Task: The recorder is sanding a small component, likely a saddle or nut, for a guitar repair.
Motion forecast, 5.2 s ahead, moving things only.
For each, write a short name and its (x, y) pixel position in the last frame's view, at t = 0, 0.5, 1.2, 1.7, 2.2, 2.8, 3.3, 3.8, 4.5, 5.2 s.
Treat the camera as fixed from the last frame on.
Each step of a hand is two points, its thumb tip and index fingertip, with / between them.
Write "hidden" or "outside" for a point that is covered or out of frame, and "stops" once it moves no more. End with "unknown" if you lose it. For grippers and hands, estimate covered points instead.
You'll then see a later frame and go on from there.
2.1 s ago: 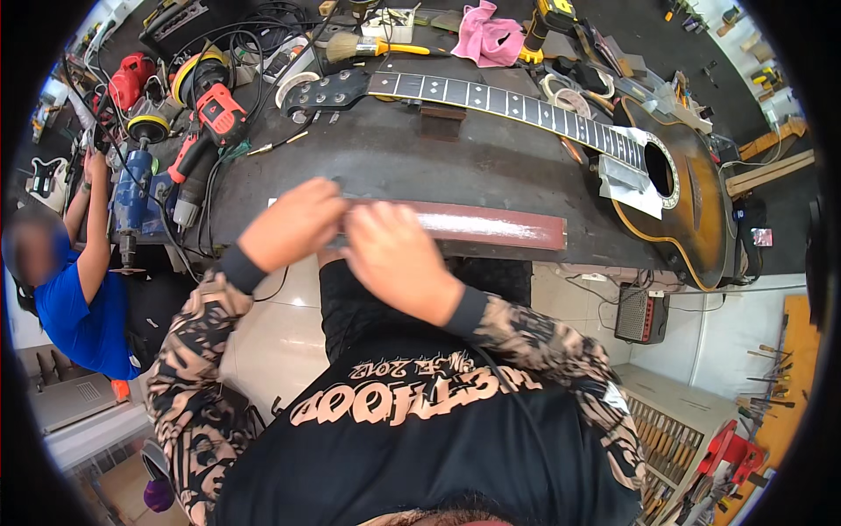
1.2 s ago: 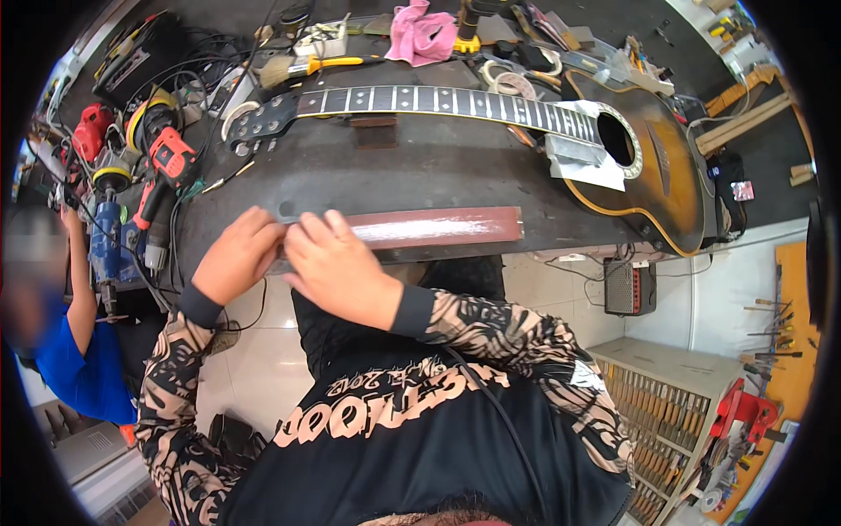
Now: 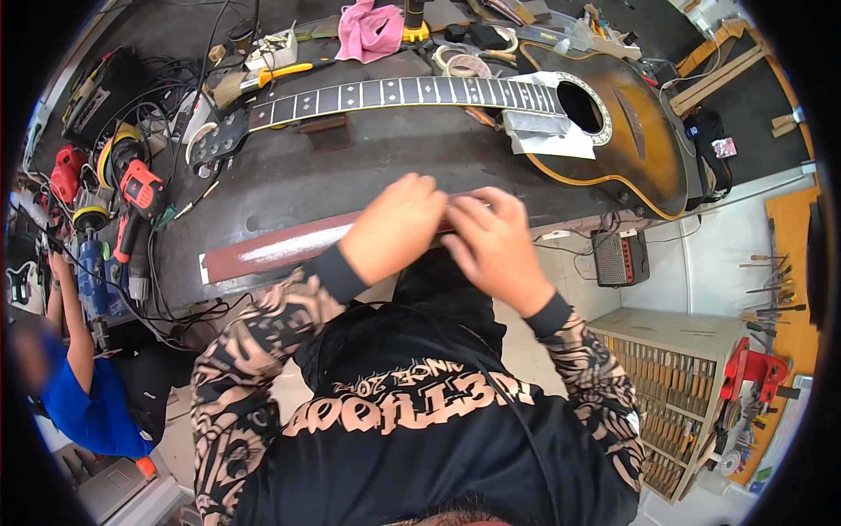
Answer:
small white guitar saddle: hidden hidden hidden (292, 275) (327, 271) (331, 276) (368, 238) (362, 231) (336, 221) (339, 223)
left hand: (426, 222)/(429, 213) (253, 261)/(258, 244) (262, 262)/(265, 248) (286, 277)/(282, 271) (322, 261)/(317, 258) (327, 269)/(322, 268) (365, 273)/(349, 241) (360, 259)/(354, 227) (336, 248)/(329, 220) (341, 249)/(333, 223)
right hand: (451, 241)/(452, 209) (277, 288)/(275, 257) (275, 293)/(276, 255) (291, 290)/(285, 273) (328, 276)/(329, 269) (327, 285)/(326, 274) (363, 247)/(374, 240) unknown

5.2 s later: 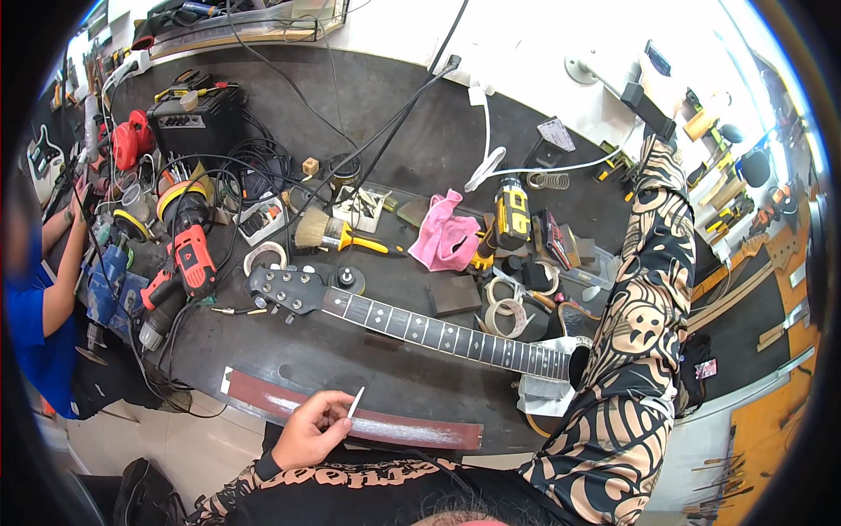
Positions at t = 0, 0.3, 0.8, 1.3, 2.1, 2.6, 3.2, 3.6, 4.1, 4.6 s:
small white guitar saddle: (355, 402) (356, 402) (340, 385) (356, 460) (325, 481) (351, 481) (370, 471) (405, 442) (426, 426) hidden
left hand: (349, 423)/(350, 400) (349, 422)/(351, 399) (338, 409)/(340, 395) (347, 451)/(354, 449) (318, 486)/(319, 482) (340, 487)/(338, 480) (355, 476)/(356, 467) (393, 446)/(396, 441) (414, 425)/(418, 420) (409, 430)/(413, 422)
right hand: (645, 55)/(659, 65) (646, 56)/(667, 68) (723, 137)/(717, 133) (357, 466)/(359, 465) (322, 487)/(326, 489) (361, 487)/(362, 474) (381, 479)/(390, 466) (416, 445)/(423, 441) (437, 429)/(438, 426) (434, 444)/(434, 429)

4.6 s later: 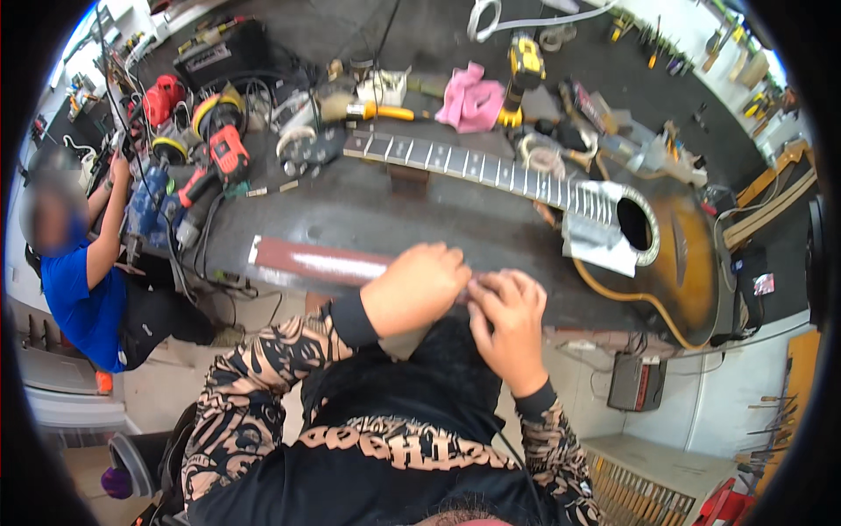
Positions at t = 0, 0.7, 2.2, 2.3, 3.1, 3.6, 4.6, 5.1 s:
small white guitar saddle: hidden hidden (361, 266) (364, 265) (367, 263) (357, 243) (399, 315) (400, 321)
flat metal measuring gauge: hidden hidden hidden hidden outside (561, 41) (425, 309) (425, 314)
left hand: (448, 294)/(451, 282) (353, 277)/(360, 263) (353, 277)/(353, 271) (355, 275)/(356, 269) (359, 273)/(361, 265) (353, 249)/(361, 234) (395, 321)/(398, 302) (394, 324)/(398, 310)
right hand: (476, 309)/(474, 287) (370, 288)/(378, 273) outside outside outside (572, 16)/(566, 9) (415, 332)/(437, 267) (414, 339)/(431, 275)

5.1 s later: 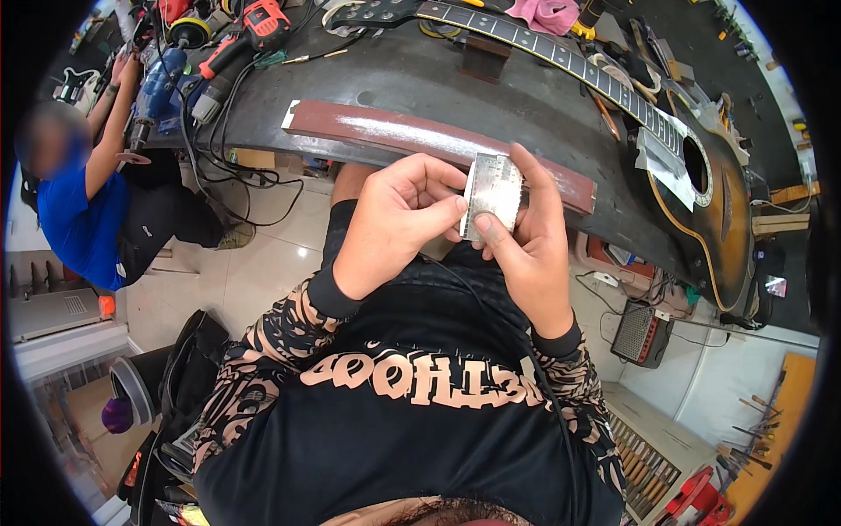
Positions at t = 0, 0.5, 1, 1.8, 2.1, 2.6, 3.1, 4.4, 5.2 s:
small white guitar saddle: (468, 197) (463, 198) (464, 199) (459, 163) (509, 174) (545, 181) (551, 181) hidden hidden
flat metal measuring gauge: (493, 196) (489, 196) (488, 196) (562, 102) (548, 104) stops
left hand: (461, 200)/(465, 185) (459, 201)/(460, 184) (459, 201)/(462, 185) (439, 171)/(451, 159) (475, 172)/(491, 161) (521, 182)/(533, 175) (522, 184)/(531, 174) (530, 188)/(533, 179) (474, 173)/(487, 158)
right hand: (482, 220)/(507, 151) (478, 222)/(503, 151) (479, 221)/(501, 152) (587, 138)/(568, 104) (536, 184)/(539, 166) (558, 201)/(560, 185) (557, 210)/(557, 185) (563, 208)/(558, 184) (513, 195)/(506, 166)

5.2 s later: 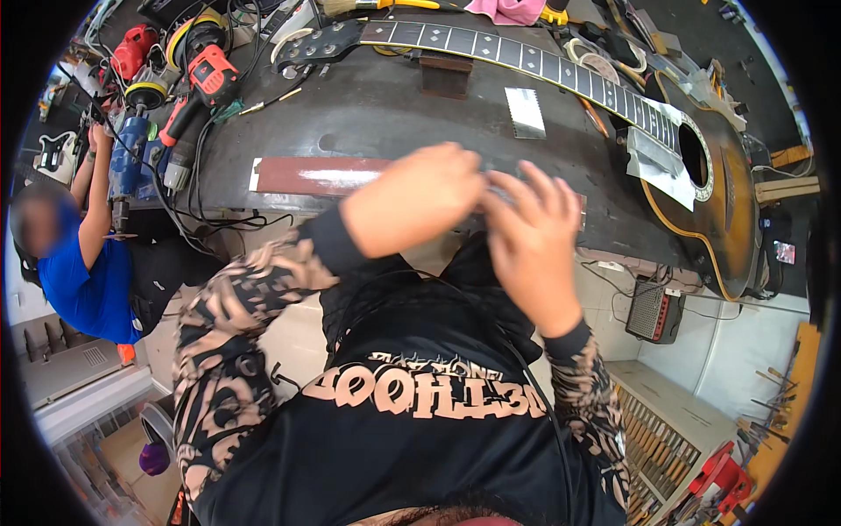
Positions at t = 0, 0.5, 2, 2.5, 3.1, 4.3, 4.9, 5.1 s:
small white guitar saddle: hidden hidden hidden hidden (387, 246) (518, 195) hidden hidden
left hand: (457, 204)/(468, 186) (354, 204)/(362, 181) (511, 208)/(515, 195) (282, 188)/(288, 174) (376, 233)/(380, 231) (489, 198)/(501, 188) (335, 193)/(348, 174) (307, 191)/(317, 174)
right hand: (500, 222)/(488, 194) (394, 212)/(383, 186) (540, 233)/(535, 200) (315, 210)/(302, 174) (386, 251)/(394, 251) (538, 222)/(533, 203) (394, 208)/(384, 187) (355, 199)/(349, 184)

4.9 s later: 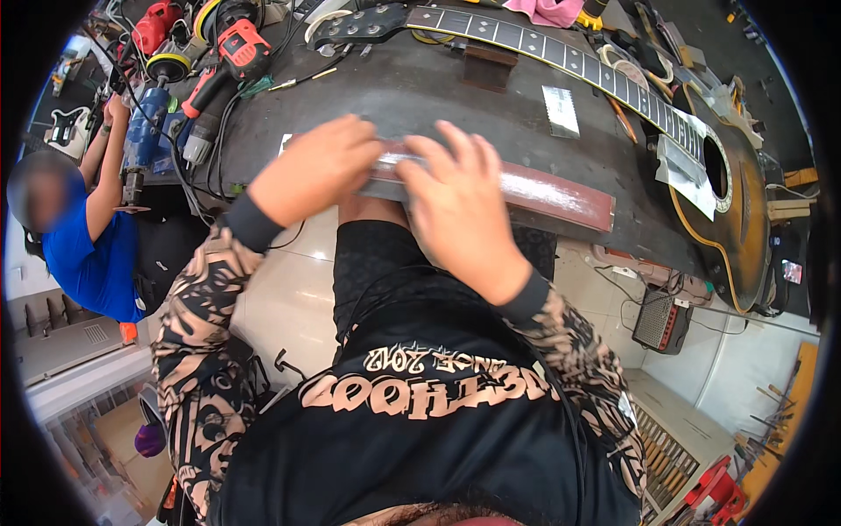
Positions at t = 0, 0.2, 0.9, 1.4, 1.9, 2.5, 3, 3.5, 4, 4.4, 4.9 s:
small white guitar saddle: hidden hidden hidden (399, 223) (431, 241) (469, 229) (462, 234) (473, 249) (381, 210) (410, 213) hidden
long reddish sanding beam: (449, 175) (449, 175) (449, 175) (449, 175) (449, 175) (449, 175) (449, 175) (449, 175) (441, 160) (441, 154) (491, 174)
left hand: (359, 175)/(373, 156) (329, 171)/(342, 154) (329, 169)/(342, 154) (380, 217)/(385, 209) (417, 229)/(425, 222) (460, 234)/(466, 218) (455, 241)/(458, 231) (451, 260)/(460, 247) (376, 216)/(378, 209) (402, 206)/(407, 201) (542, 193)/(556, 187)
right hand: (420, 193)/(410, 171) (380, 181)/(375, 165) (384, 179)/(377, 165) (392, 230)/(396, 214) (429, 246)/(438, 244) (481, 202)/(452, 206) (479, 209)/(455, 219) (473, 254)/(482, 253) (500, 198)/(514, 153) (526, 196)/(532, 169) (594, 220)/(601, 194)

